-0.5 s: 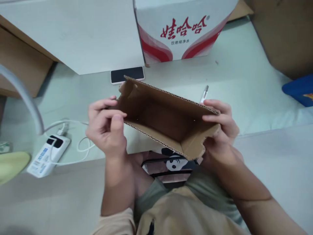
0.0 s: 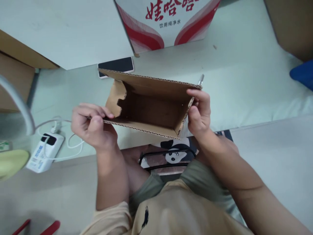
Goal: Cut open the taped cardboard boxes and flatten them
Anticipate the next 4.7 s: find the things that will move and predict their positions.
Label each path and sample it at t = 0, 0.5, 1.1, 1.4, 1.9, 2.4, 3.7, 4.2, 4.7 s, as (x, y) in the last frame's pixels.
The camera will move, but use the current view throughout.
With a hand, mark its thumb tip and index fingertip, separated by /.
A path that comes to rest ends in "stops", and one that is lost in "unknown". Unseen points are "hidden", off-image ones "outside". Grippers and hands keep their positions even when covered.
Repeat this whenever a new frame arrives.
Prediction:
small brown cardboard box: (149, 104) (159, 110) (159, 109) (159, 111) (140, 90) (171, 88) (166, 93) (168, 91) (168, 91)
white utility knife: (201, 82) (201, 82) (201, 82) (201, 82) (201, 82) (201, 82) (197, 87) (219, 77) (210, 137)
left hand: (101, 116)/(99, 121) (126, 119)/(114, 108) (126, 108)/(130, 101) (131, 111)/(130, 101) (95, 117)/(90, 103) (159, 119)/(159, 124) (161, 80)/(174, 61) (169, 74)/(176, 59) (165, 72)/(177, 60)
right hand: (192, 111)/(183, 93) (189, 103)/(191, 90) (191, 103)/(179, 101) (196, 106)/(180, 102) (180, 103)/(168, 102) (189, 119)/(179, 99) (194, 92)/(193, 90) (239, 96)/(221, 84) (206, 159)/(194, 133)

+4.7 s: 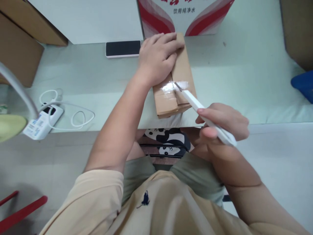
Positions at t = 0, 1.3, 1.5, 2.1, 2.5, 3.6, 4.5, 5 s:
small brown cardboard box: (172, 77) (174, 76) (174, 77) (174, 76) (174, 76) (145, 87) (151, 91) (153, 95)
white utility knife: (205, 114) (182, 119) (180, 126) (184, 124) (188, 129) (199, 89) (200, 91) (200, 91)
left hand: (172, 55)/(185, 46) (173, 57)/(183, 47) (173, 57)/(183, 47) (173, 57)/(182, 47) (177, 61)/(185, 46) (108, 97)/(113, 86) (121, 120)/(112, 107) (110, 116)/(110, 114)
right hand: (199, 131)/(191, 113) (167, 117)/(171, 123) (165, 125)/(170, 129) (171, 120)/(175, 127) (174, 123)/(180, 131) (180, 99)/(183, 92) (173, 107)/(174, 107) (188, 92)/(187, 102)

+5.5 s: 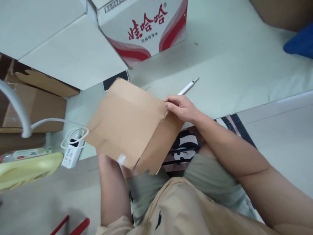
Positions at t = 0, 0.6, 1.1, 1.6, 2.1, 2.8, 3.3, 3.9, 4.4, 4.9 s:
small brown cardboard box: (133, 127) (150, 95) (142, 92) outside hidden hidden hidden hidden hidden hidden
brown cardboard box with tape patches: (44, 80) (44, 80) (44, 80) (44, 80) (44, 80) (44, 80) (35, 88) (32, 95) (123, 101) (123, 92)
right hand: (163, 106)/(165, 110) (186, 71)/(186, 77) (168, 94)/(176, 93) (246, 49)/(258, 52) (165, 78)/(164, 70) (59, 99)/(44, 91) (36, 89)/(21, 89) (11, 91)/(1, 84) (109, 96)/(123, 98) (150, 105)/(151, 79)

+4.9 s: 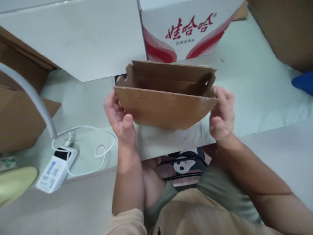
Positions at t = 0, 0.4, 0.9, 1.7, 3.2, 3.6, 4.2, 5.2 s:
brown cardboard box with tape patches: (165, 95) (169, 104) (180, 115) (182, 114) (170, 77) (192, 89) (181, 101) (177, 128)
white utility knife: (216, 103) (216, 103) (216, 103) (216, 103) (216, 103) (216, 103) (216, 103) (209, 103)
left hand: (125, 109)/(113, 93) (139, 139)/(123, 117) (132, 147)/(135, 122) (148, 131)/(144, 124) (144, 109)/(153, 109) (170, 120)/(177, 120) (165, 119)/(155, 104) (164, 128)/(162, 107)
right hand: (210, 117)/(207, 87) (205, 131)/(199, 125) (225, 141)/(203, 125) (225, 133)/(217, 110) (206, 141)/(198, 114) (217, 146)/(207, 117) (198, 138)/(197, 123) (208, 106)/(204, 106)

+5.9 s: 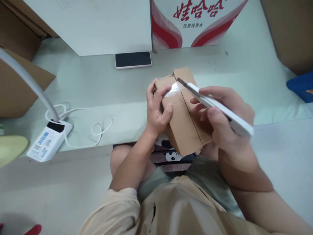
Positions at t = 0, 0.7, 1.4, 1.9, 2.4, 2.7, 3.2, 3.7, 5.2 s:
brown cardboard box with tape patches: (183, 111) (181, 111) (181, 111) (181, 110) (183, 108) (182, 107) (170, 89) (175, 83) (189, 90)
white utility knife: (215, 108) (201, 107) (209, 108) (218, 110) (264, 81) (223, 96) (219, 89) stops
left hand: (173, 108)/(170, 87) (173, 108)/(170, 89) (172, 109)/(169, 89) (171, 109)/(168, 88) (169, 107)/(167, 88) (166, 105)/(164, 86) (150, 89)/(147, 78) (150, 90)/(149, 77) (153, 96)/(154, 94)
right hand: (207, 110)/(197, 94) (191, 106)/(187, 100) (196, 108)/(190, 100) (207, 110)/(199, 101) (238, 105)/(257, 70) (207, 102)/(220, 88) (204, 105)/(197, 106) (206, 104)/(202, 94) (232, 100)/(224, 94)

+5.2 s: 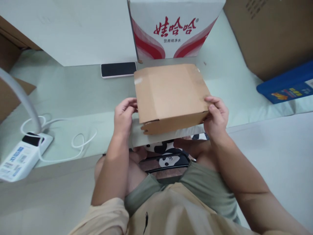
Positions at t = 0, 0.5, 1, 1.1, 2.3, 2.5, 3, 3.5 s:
brown cardboard box with tape patches: (170, 98) (161, 108) (158, 89) (175, 93) (179, 125) (171, 117) (169, 124) (170, 117)
left hand: (137, 105)/(139, 103) (134, 101)/(129, 105) (130, 98)/(129, 100) (138, 103)/(138, 97) (151, 113)/(140, 99) (144, 107)/(130, 92) (136, 109)/(137, 100) (136, 105)/(135, 99)
right hand: (208, 106)/(202, 100) (210, 105)/(207, 94) (210, 98)/(197, 92) (218, 96)/(198, 94) unknown

